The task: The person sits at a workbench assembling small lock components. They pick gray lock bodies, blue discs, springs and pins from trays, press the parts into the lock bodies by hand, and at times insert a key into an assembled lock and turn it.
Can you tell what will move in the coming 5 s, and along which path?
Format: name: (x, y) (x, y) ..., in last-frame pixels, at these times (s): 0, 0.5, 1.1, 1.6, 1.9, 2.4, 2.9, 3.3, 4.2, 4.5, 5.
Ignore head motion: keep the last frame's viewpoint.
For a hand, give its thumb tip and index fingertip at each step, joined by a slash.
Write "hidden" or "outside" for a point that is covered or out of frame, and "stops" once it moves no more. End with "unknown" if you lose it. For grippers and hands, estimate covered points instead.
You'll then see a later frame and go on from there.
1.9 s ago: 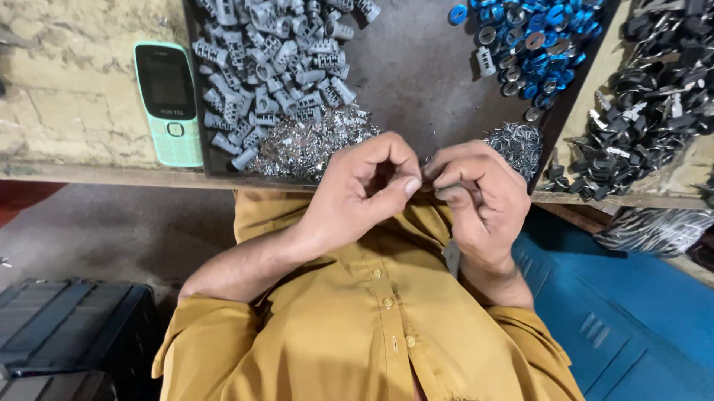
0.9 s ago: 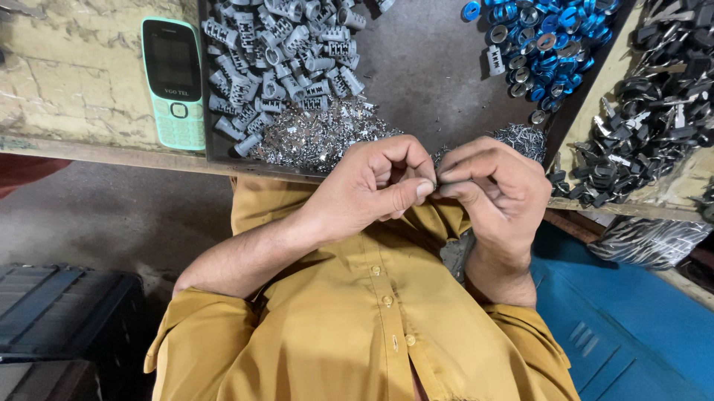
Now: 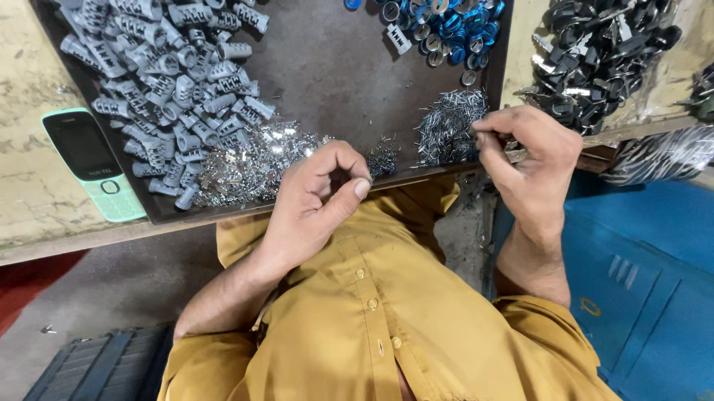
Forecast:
gray lock body: (398, 39) (398, 39) (398, 39) (398, 39) (398, 39) (391, 32) (391, 152) (385, 173) (380, 178) hidden hidden
left hand: (365, 186)/(359, 185) (384, 190)/(376, 188) (378, 171)/(380, 172) (379, 173)/(380, 172) (380, 174)/(376, 174) (347, 169)/(343, 171) (359, 173)/(354, 173) (360, 183)/(358, 183) (368, 184)/(354, 182) (362, 189)/(364, 181) (316, 169)/(308, 156)
right hand: (488, 136)/(486, 128) (471, 143)/(470, 143) (386, 170)/(402, 166) (384, 172)/(402, 166) (389, 170)/(406, 162) (398, 56)/(400, 38) (389, 152)/(402, 134) (376, 172)/(391, 161) (379, 165)/(392, 169) (365, 159)/(384, 166) outside

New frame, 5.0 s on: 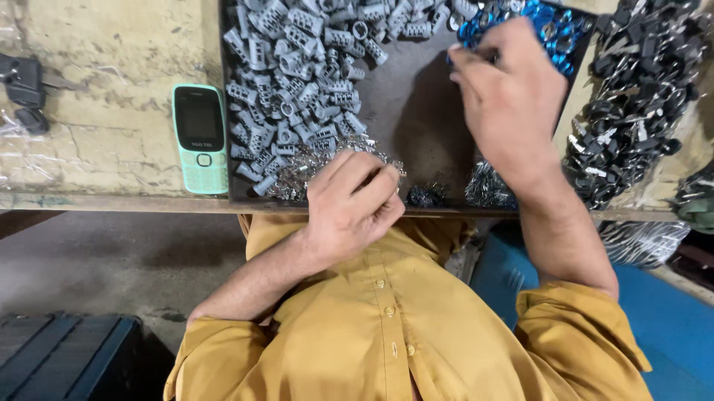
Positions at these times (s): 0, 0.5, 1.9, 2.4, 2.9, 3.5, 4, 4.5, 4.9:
blue disc cap: hidden (410, 195) (402, 187) (408, 190) (408, 194) (407, 199) (407, 162) (407, 122) (407, 88)
black-headed keys on a ring: hidden hidden hidden (589, 168) (457, 194) (423, 210) (419, 207) (419, 98) (419, 102)
left hand: (388, 190)/(393, 179) (401, 206)/(397, 198) (424, 194)/(413, 179) (430, 199)/(423, 183) (420, 204)/(418, 188) (412, 203)/(422, 190) (403, 206)/(423, 183) (342, 163)/(343, 155) (344, 165)/(343, 159)
right hand: (458, 64)/(456, 50) (414, 199)/(412, 181) (558, 141)/(584, 126) (589, 175)/(615, 172) (470, 212)/(477, 199) (437, 217)/(454, 209) (427, 212)/(438, 200) (433, 111)/(436, 91) (386, 155)/(382, 145)

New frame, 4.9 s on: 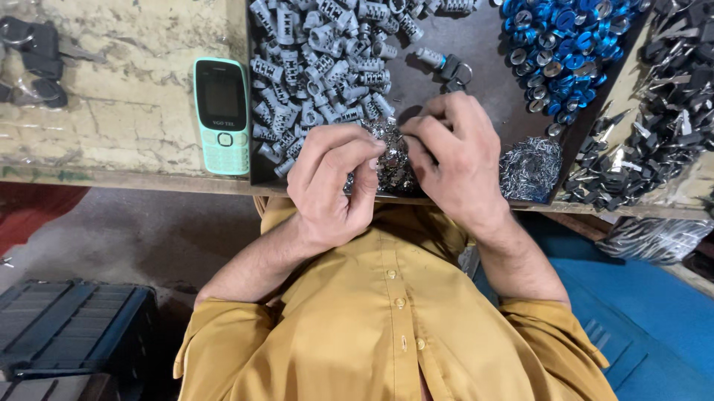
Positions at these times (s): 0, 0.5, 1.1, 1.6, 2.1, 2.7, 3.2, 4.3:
left hand: (373, 149)/(374, 143) (410, 184)/(407, 172) (395, 183)/(402, 171) (440, 231)/(433, 224) (436, 204)/(433, 196) (450, 198)/(444, 197) (454, 200)/(448, 199) (442, 200)/(440, 199)
right hand: (414, 139)/(412, 128) (425, 178)/(429, 170) (449, 180)/(453, 171) (437, 227)/(455, 225) (482, 149)/(497, 140) (464, 199)/(472, 193) (466, 197)/(475, 191) (554, 188)/(562, 184)

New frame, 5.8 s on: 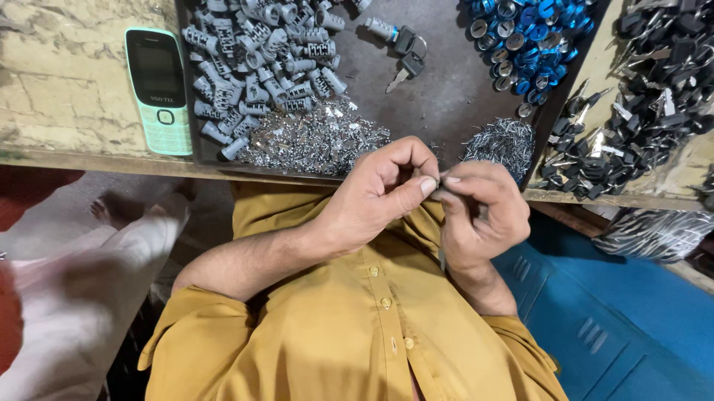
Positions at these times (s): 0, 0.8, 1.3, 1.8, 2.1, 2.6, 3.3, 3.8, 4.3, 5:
black-headed keys on a ring: (409, 56) (409, 56) (409, 56) (409, 56) (409, 56) (409, 56) (409, 56) (409, 56) (409, 56) (411, 38)
gray lock body: hidden hidden (402, 162) (396, 184) (399, 176) hidden hidden (396, 178) (368, 169) hidden
blue disc cap: hidden hidden hidden hidden hidden hidden (399, 166) (409, 171) (378, 169) (357, 146)
left hand: (432, 183)/(428, 184) (336, 148)/(330, 150) (372, 167)/(370, 167) (383, 184)/(367, 183) (392, 180)/(375, 176) (366, 155)/(357, 154) (389, 190)/(377, 176) (396, 188)/(383, 181) (382, 181)/(377, 108) (350, 146)/(357, 136)
right hand: (438, 185)/(453, 182) (364, 32)/outside (410, 162)/(423, 141) (401, 174)/(404, 167) (406, 174)/(413, 164) (435, 74)/(444, 53) (402, 178)/(410, 152) (412, 182)/(418, 164) (370, 229)/(389, 164) (425, 65)/(410, 50)

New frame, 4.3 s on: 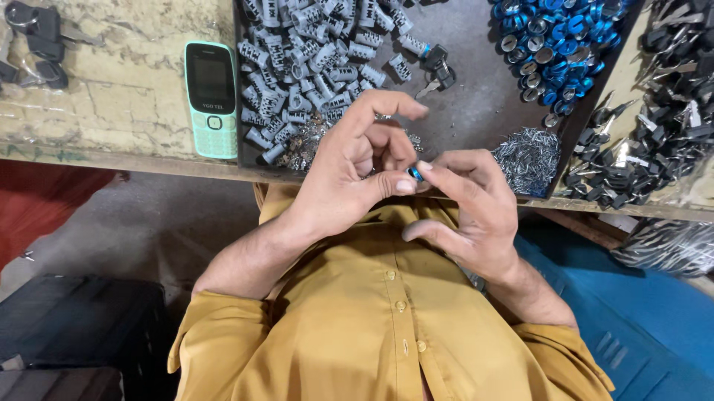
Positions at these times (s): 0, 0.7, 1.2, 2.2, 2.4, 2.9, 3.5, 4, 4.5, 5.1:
black-headed keys on a ring: (438, 69) (448, 51) (448, 188) (444, 196) (430, 198) (443, 181) hidden hidden hidden hidden
blue disc cap: (415, 174) (395, 151) (407, 180) (425, 198) (419, 195) hidden hidden hidden hidden hidden
left hand: (419, 185)/(417, 116) (389, 152)/(395, 142) (409, 183)/(411, 162) (423, 210)/(425, 177) (413, 196)/(422, 175) (362, 182)/(349, 121) (348, 135)/(343, 124) (377, 143)/(368, 127) (375, 156)/(364, 148) (410, 199)/(408, 192)
right hand: (404, 231)/(426, 169) (460, 77)/(447, 62) (446, 177)/(457, 168) (445, 203)/(446, 180) (423, 206)/(442, 187) (466, 196)/(449, 173) (376, 138)/(370, 125) (389, 143)/(387, 129) (391, 156)/(394, 147) (422, 196)/(440, 189)

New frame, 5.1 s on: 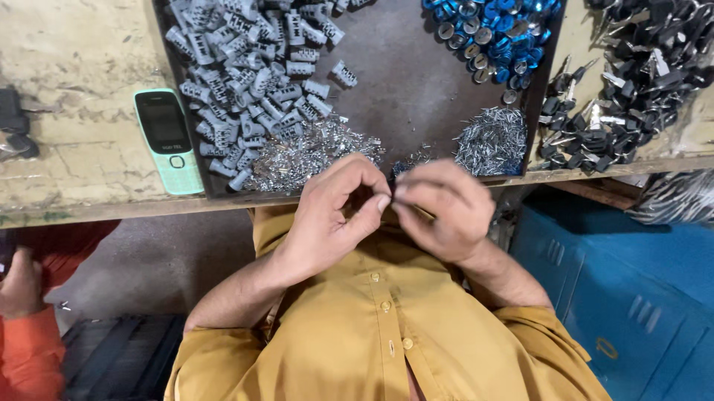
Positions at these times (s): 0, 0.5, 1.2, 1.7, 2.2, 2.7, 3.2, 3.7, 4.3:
left hand: (380, 200)/(376, 193) (371, 175)/(361, 177) (374, 170)/(366, 173) (398, 169)/(392, 171) (402, 174)/(399, 177) (390, 169)/(384, 171) (400, 181)/(392, 182) (417, 175)/(419, 181) (411, 181)/(410, 181)
right hand: (395, 194)/(409, 185) (459, 102)/(464, 95) (445, 111)/(446, 104) (412, 172)/(415, 168) (422, 179)/(422, 171) (489, 154)/(495, 124) (523, 136)/(530, 143) (425, 183)/(443, 179) (421, 182)/(436, 178)

